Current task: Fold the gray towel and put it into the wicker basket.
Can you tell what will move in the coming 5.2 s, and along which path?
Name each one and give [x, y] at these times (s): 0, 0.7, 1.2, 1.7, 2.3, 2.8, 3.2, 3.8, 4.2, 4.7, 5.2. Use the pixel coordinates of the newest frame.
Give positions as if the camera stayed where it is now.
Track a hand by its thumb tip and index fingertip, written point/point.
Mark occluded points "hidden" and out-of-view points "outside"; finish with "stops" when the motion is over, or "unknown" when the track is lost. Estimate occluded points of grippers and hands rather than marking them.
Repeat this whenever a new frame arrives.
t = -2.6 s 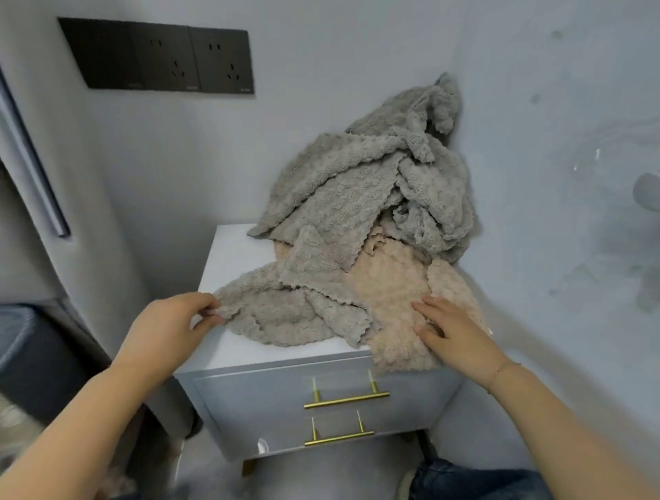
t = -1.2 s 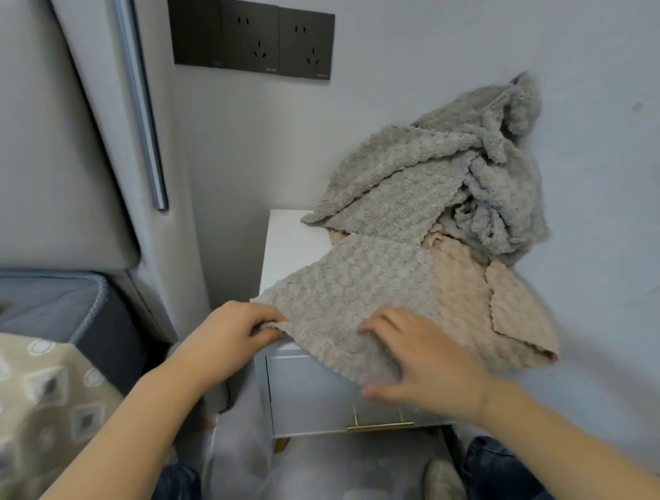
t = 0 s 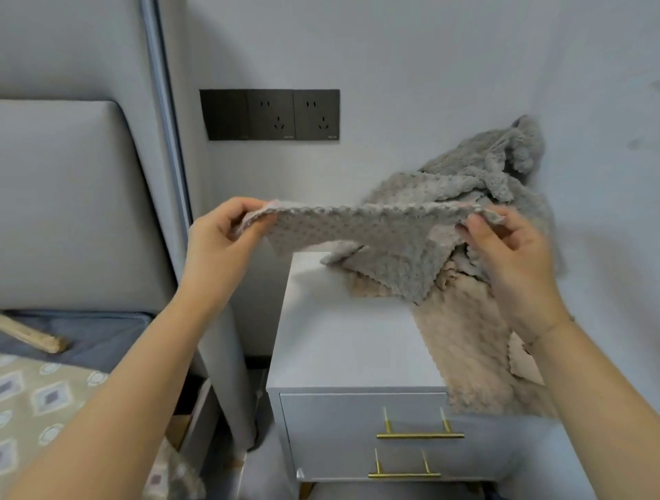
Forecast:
gray textured towel: [371, 225] [338, 365] [334, 355] [326, 349] [305, 352] [324, 349] [322, 351] [320, 354] [321, 351] [320, 341] [318, 339]
left hand: [272, 214]/[277, 210] [272, 343]/[271, 358] [269, 333]/[267, 352] [277, 311]/[281, 315] [272, 368]/[259, 383] [289, 366]/[281, 383] [299, 392]/[288, 411] [286, 400]/[271, 396] [292, 448]/[312, 392] [303, 386]/[302, 383] [295, 368]/[273, 380]
right hand: [472, 215]/[467, 213] [412, 337]/[423, 348] [379, 308]/[393, 316] [367, 326]/[364, 328] [319, 329]/[324, 302] [343, 326]/[343, 299] [342, 430]/[329, 365] [367, 398]/[343, 377] [359, 392]/[345, 383] [354, 379]/[361, 382] [353, 364]/[369, 355]

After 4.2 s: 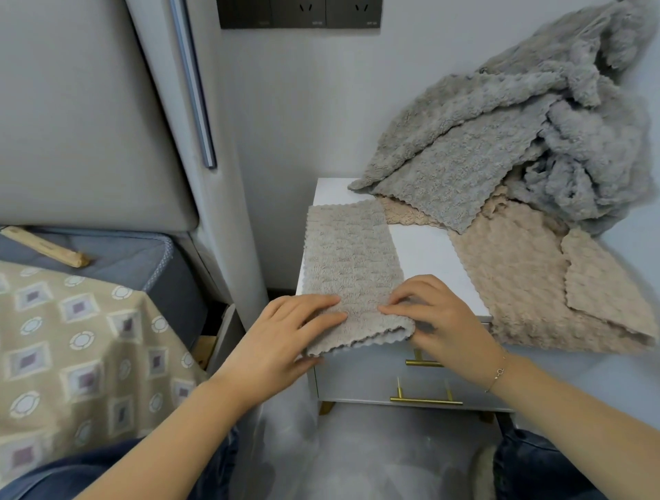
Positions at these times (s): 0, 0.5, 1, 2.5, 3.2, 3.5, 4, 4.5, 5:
gray textured towel: [353, 274] [353, 262] [350, 261] [350, 261] [347, 265] [357, 273] [356, 276] [349, 269] [346, 267]
left hand: [320, 367]/[343, 315] [334, 306]/[332, 305] [325, 290]/[301, 301] [325, 285]/[307, 309] [326, 288]/[328, 279] [339, 325]/[333, 288] [340, 316]/[340, 293] [328, 275]/[313, 289] [318, 269]/[294, 289]
right hand: [396, 316]/[378, 307] [392, 301]/[396, 307] [388, 289]/[407, 280] [388, 283]/[425, 301] [385, 288]/[377, 275] [385, 325]/[381, 283] [387, 312]/[384, 298] [380, 273]/[396, 266] [368, 260]/[395, 253]

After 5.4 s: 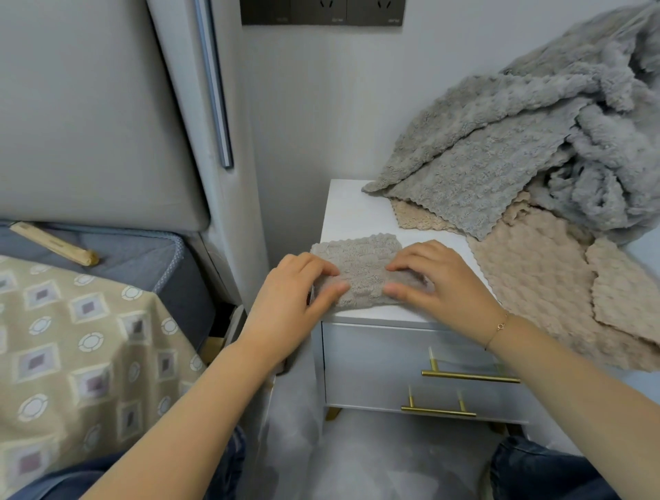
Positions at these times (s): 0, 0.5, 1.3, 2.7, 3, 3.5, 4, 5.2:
gray textured towel: [362, 272] [378, 294] [372, 280] outside hidden outside outside outside
left hand: [348, 284]/[337, 276] [356, 325]/[348, 292] [347, 260]/[325, 280] outside outside outside outside outside
right hand: [384, 285]/[385, 269] [401, 329]/[398, 293] [390, 260]/[412, 265] outside outside outside outside outside

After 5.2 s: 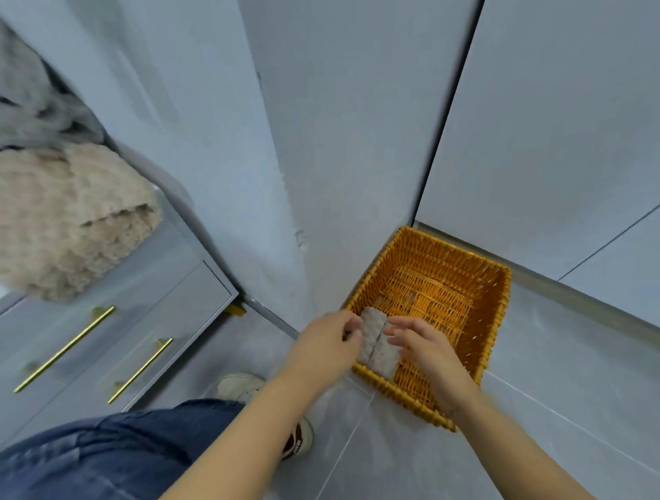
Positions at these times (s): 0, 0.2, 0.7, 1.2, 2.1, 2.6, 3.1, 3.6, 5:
left hand: [358, 327]/[364, 318] [315, 315]/[325, 302] outside outside outside outside outside outside outside
right hand: [394, 328]/[385, 320] [359, 325]/[344, 313] outside outside outside outside outside outside outside

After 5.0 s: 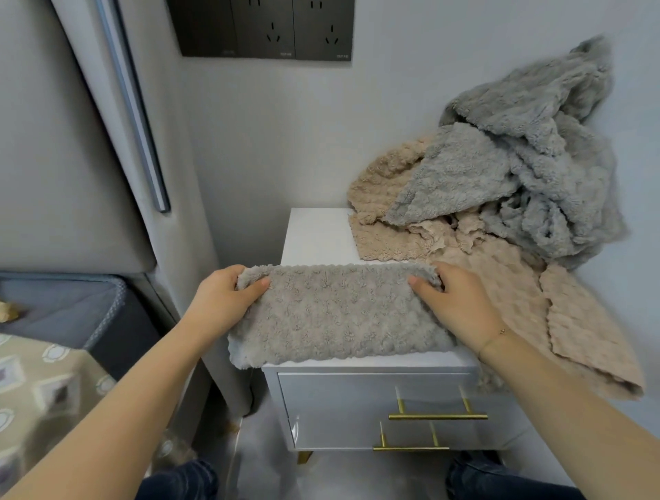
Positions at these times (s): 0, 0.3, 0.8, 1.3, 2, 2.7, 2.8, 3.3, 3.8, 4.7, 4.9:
gray textured towel: [340, 313] [338, 311] [335, 318] [296, 336] [318, 307] [321, 310] [320, 308] [322, 300] [320, 300] [329, 321] [331, 323]
left hand: [269, 276]/[257, 289] [273, 276]/[260, 286] [273, 285]/[269, 299] [249, 370]/[240, 333] [276, 350]/[280, 325] [299, 371]/[304, 352] [305, 370]/[304, 350] [307, 321]/[272, 332] [300, 331]/[276, 314] [302, 380]/[302, 338] [308, 376]/[304, 348]
right hand: [409, 275]/[437, 294] [404, 271]/[428, 285] [381, 329]/[388, 338] [341, 302]/[337, 277] [336, 304]/[331, 275] [364, 365]/[350, 352] [359, 360]/[355, 350] [358, 324]/[389, 341] [350, 318]/[362, 310] [366, 374]/[360, 334] [385, 369]/[367, 342]

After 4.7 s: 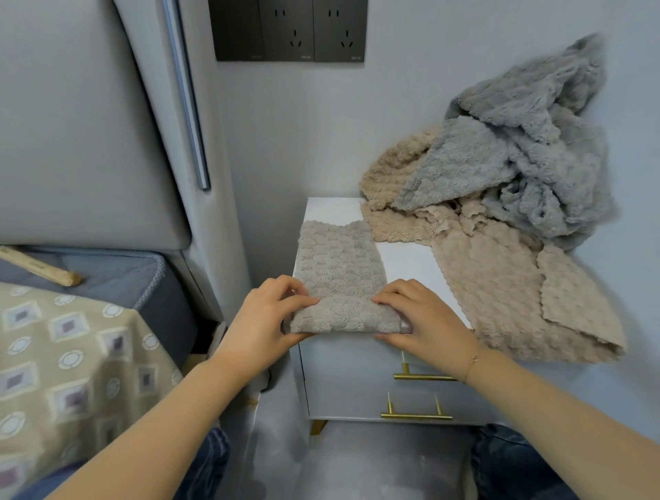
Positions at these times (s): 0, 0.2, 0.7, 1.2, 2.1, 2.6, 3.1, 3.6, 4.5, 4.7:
gray textured towel: [342, 280] [344, 281] [343, 271] [341, 268] [342, 280] [346, 292] [344, 282] [341, 283] [353, 303] [351, 293]
left hand: [318, 336]/[319, 301] [323, 330]/[320, 308] [315, 293]/[291, 319] [318, 276]/[284, 290] [330, 336]/[325, 286] [324, 327]/[319, 304] [320, 281]/[291, 311] [318, 282]/[293, 278] [333, 327]/[327, 298] [334, 295]/[318, 306]
right hand: [374, 334]/[369, 300] [391, 330]/[375, 306] [373, 286]/[401, 312] [369, 274]/[400, 285] [364, 335]/[360, 274] [378, 329]/[377, 303] [373, 283]/[409, 304] [365, 275]/[386, 271] [371, 329]/[378, 291] [370, 294]/[376, 293]

